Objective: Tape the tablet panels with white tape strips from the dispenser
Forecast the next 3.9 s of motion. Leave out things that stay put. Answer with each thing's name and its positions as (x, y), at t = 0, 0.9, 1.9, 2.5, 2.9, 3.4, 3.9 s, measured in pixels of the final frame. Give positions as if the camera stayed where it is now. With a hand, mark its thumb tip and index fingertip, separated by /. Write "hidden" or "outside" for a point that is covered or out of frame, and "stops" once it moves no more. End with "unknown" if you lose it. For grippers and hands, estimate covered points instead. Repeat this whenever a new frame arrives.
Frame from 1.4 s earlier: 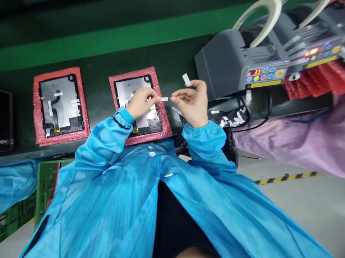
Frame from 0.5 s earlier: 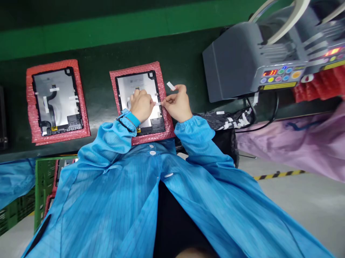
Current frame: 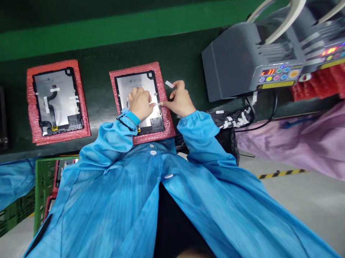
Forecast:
tablet panel on red bubble wrap: (140, 104) (140, 104) (140, 104) (139, 105) (142, 104) (76, 102) (62, 109)
white tape strip: (157, 104) (155, 104) (155, 104) (155, 104) (157, 104) (92, 98) (75, 106)
white tape strip: (169, 85) (157, 98) (155, 100) (154, 100) (157, 99) (93, 93) (75, 102)
left hand: (152, 103)/(150, 103) (152, 96)/(151, 100) (153, 99)/(151, 100) (118, 112)/(115, 114) (122, 111)/(120, 115) (54, 108)/(50, 104) (41, 117)/(40, 111)
right hand: (158, 99)/(167, 90) (159, 97)/(160, 100) (163, 105)/(157, 102) (166, 105)/(157, 100) (157, 95)/(160, 96) (90, 95)/(92, 79) (81, 102)/(77, 101)

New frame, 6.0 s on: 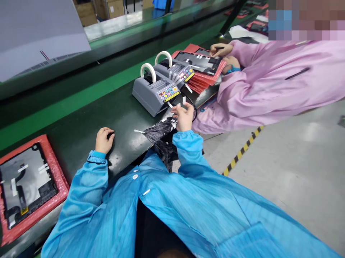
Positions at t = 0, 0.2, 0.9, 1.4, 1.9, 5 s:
white tape strip: (184, 101) (186, 100) (134, 131) (133, 132) (133, 133) hidden
left hand: (113, 134)/(114, 134) (113, 134)/(114, 133) (113, 133)/(114, 133) (113, 134)/(114, 133) (113, 135)/(114, 134) (138, 50)/(135, 48)
right hand: (177, 105)/(184, 105) (180, 103)/(184, 105) (136, 131)/(136, 133) (135, 131)/(136, 134) (135, 132)/(136, 135) (217, 67)/(234, 52)

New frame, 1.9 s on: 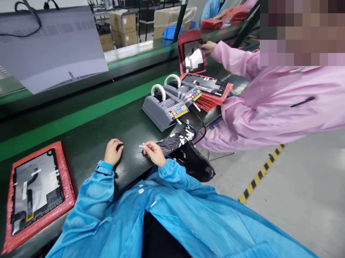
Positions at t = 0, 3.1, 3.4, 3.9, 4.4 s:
tablet panel on red bubble wrap: hidden (158, 70) (132, 82) (110, 142) (114, 151)
white tape strip: (142, 146) hidden (211, 79) (133, 130) (114, 141)
left hand: (121, 146)/(123, 145) (150, 71)/(147, 69) (122, 85)/(120, 83) (106, 156)/(100, 163) (105, 152)/(106, 152)
right hand: (144, 146)/(144, 148) (226, 92)/(241, 81) (199, 97)/(212, 80) (135, 136)/(138, 133) (116, 139)/(118, 141)

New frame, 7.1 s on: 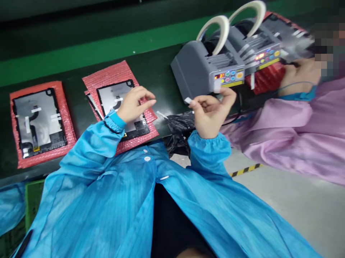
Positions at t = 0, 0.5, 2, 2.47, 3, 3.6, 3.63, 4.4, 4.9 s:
tablet panel on red bubble wrap: (123, 111) (123, 111) (123, 111) (123, 111) (123, 111) (123, 111) (123, 111) (117, 101) (120, 99)
white tape strip: (119, 100) hidden hidden hidden hidden hidden hidden (110, 94) (112, 90)
white tape strip: (217, 86) (155, 86) (143, 102) (140, 104) (139, 106) (139, 106) (138, 106) (134, 92) (131, 89)
white tape strip: (188, 101) (141, 104) (139, 109) (139, 109) (139, 109) (139, 109) (139, 109) (135, 96) (133, 92)
left hand: (156, 100)/(151, 102) (139, 102)/(133, 108) (136, 99)/(133, 103) (135, 103)/(133, 107) (135, 105)/(132, 109) (135, 105)/(132, 105) (133, 106)/(130, 105) (105, 121)/(105, 124) (103, 117)/(103, 117)
right hand: (191, 99)/(213, 93) (143, 104)/(153, 90) (139, 102)/(144, 105) (138, 104)/(143, 105) (140, 106)/(142, 106) (146, 113)/(138, 108) (147, 113)/(139, 108) (137, 98)/(139, 100) (132, 96)/(134, 96)

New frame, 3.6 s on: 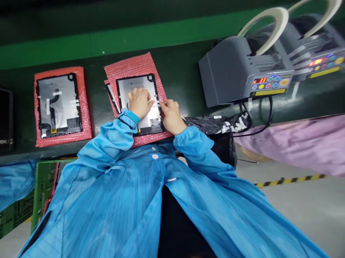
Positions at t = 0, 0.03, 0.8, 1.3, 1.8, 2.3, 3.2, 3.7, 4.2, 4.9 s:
tablet panel on red bubble wrap: (141, 105) (141, 105) (138, 93) (141, 92) (108, 85) (65, 108) (58, 106) stops
tablet panel on red bubble wrap: (112, 98) (112, 98) (112, 98) (112, 98) (112, 98) (112, 98) (135, 104) stops
white tape strip: hidden hidden (129, 86) (131, 82) (90, 67) (56, 96) stops
white tape strip: (156, 102) (156, 102) (156, 85) (153, 82) (127, 67) (81, 103) (75, 102) stops
white tape strip: (156, 105) (156, 105) (157, 90) (154, 86) (128, 74) (81, 106) (75, 105) stops
white tape strip: hidden hidden (248, 104) (248, 104) (248, 104) (248, 104) (253, 101) (148, 93) (129, 94) (129, 92)
left hand: (153, 101)/(150, 100) (151, 100)/(148, 99) (121, 113)/(120, 116) (119, 108)/(118, 108) (77, 94)/(94, 95) (46, 112)/(47, 109) (118, 109)/(116, 99) (130, 106)/(134, 101) (131, 105)/(134, 99) (129, 106)/(130, 97)
right hand: (164, 111)/(155, 103) (164, 110)/(156, 104) (158, 93)/(160, 96) (152, 90)/(155, 90) (127, 81)/(117, 78) (78, 109)/(77, 106) (255, 94)/(240, 106) (149, 92)/(153, 99) (133, 91)/(134, 94) (157, 83)/(162, 92)

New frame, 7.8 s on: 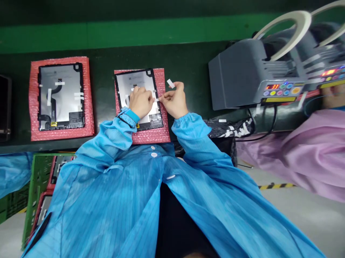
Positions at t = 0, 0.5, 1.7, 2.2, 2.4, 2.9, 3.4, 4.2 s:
tablet panel on red bubble wrap: (140, 101) (140, 101) (140, 101) (140, 101) (140, 101) (139, 102) (139, 110) (138, 105)
white tape strip: hidden hidden hidden hidden hidden (135, 89) (140, 96) (139, 89)
white tape strip: (171, 84) (169, 85) (155, 96) (156, 97) (154, 98) (153, 98) (157, 108) (155, 100)
white tape strip: (157, 100) (156, 101) (154, 101) (154, 101) (154, 101) (154, 101) (156, 111) (155, 103)
left hand: (153, 98)/(150, 102) (153, 101)/(150, 103) (150, 95)/(148, 99) (152, 95)/(149, 99) (151, 97)/(149, 98) (122, 108)/(119, 112) (122, 109)/(118, 110) (115, 105)/(116, 104)
right hand: (158, 96)/(165, 84) (156, 97)/(164, 85) (157, 94)/(158, 97) (158, 95)/(160, 98) (161, 98)/(157, 98) (155, 103)/(157, 105) (164, 105)/(168, 111) (153, 95)/(159, 85)

